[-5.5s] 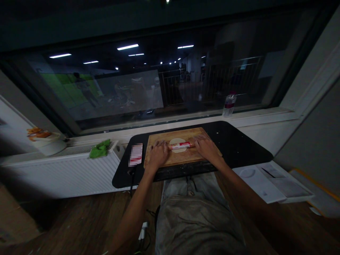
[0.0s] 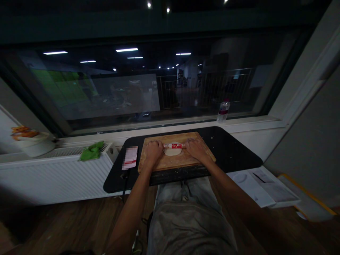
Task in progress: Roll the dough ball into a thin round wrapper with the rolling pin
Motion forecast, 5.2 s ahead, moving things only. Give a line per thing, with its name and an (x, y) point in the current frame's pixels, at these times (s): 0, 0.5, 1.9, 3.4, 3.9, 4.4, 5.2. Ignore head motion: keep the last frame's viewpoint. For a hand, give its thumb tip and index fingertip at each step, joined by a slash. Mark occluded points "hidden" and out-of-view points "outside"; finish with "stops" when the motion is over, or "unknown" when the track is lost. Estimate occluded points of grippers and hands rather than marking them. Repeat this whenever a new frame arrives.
right hand: (186, 143)/(186, 143) (188, 145)/(187, 145) (185, 140)/(186, 140) (188, 143)/(189, 143) (189, 145)/(188, 144) (189, 148)/(190, 143) (189, 153)/(190, 145)

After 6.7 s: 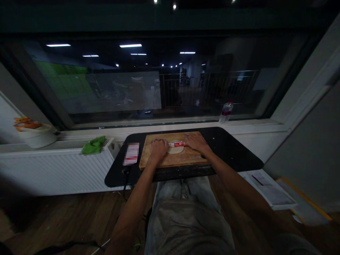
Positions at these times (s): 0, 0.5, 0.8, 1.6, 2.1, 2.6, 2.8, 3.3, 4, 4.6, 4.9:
wooden rolling pin with red label: (176, 144) (176, 145) (176, 146) (176, 148) (176, 149) (176, 151) (176, 151) (175, 151) (175, 147) stops
right hand: (185, 140)/(183, 138) (187, 141)/(185, 141) (188, 141)/(186, 141) (189, 144)/(187, 143) (189, 146)/(187, 143) (190, 147)/(187, 143) (190, 147)/(188, 143) (190, 147)/(188, 144) (187, 141)/(186, 140) (185, 139)/(183, 136) (187, 141)/(187, 142)

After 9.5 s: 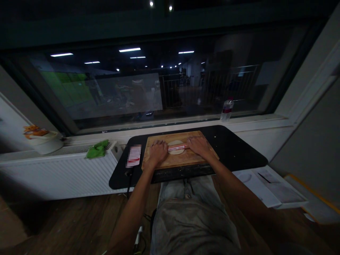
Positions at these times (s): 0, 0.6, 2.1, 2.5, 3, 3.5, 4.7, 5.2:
wooden rolling pin with red label: (177, 147) (178, 148) (178, 144) (178, 144) (177, 146) (178, 147) (176, 147) (182, 129)
left hand: (165, 145)/(165, 146) (166, 148)/(166, 148) (167, 140)/(167, 140) (167, 141)/(167, 140) (167, 141)/(167, 142) (167, 142)/(169, 142) (161, 137)/(161, 132) (174, 145)/(171, 138)
right hand: (188, 140)/(189, 142) (190, 143)/(190, 145) (186, 137)/(186, 135) (185, 138)/(183, 134) (190, 142)/(188, 140) (191, 146)/(191, 146) (188, 152)/(186, 147) (189, 135)/(188, 132)

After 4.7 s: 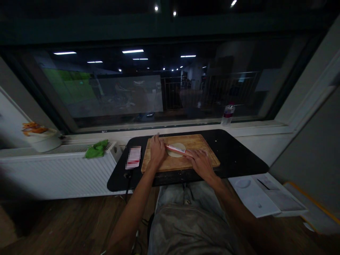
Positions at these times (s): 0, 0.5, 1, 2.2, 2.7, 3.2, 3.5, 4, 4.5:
wooden rolling pin with red label: (176, 150) (183, 132) (180, 134) (180, 136) stops
left hand: (161, 139)/(161, 135) (174, 147)/(171, 141) (185, 155)/(179, 143) (184, 156)/(180, 145) (179, 150)/(172, 147) (180, 154)/(178, 145) (180, 153)/(174, 143) (180, 155)/(175, 144) (178, 150)/(178, 145)
right hand: (188, 155)/(186, 151) (190, 139)/(189, 136) (188, 140)/(186, 137) stops

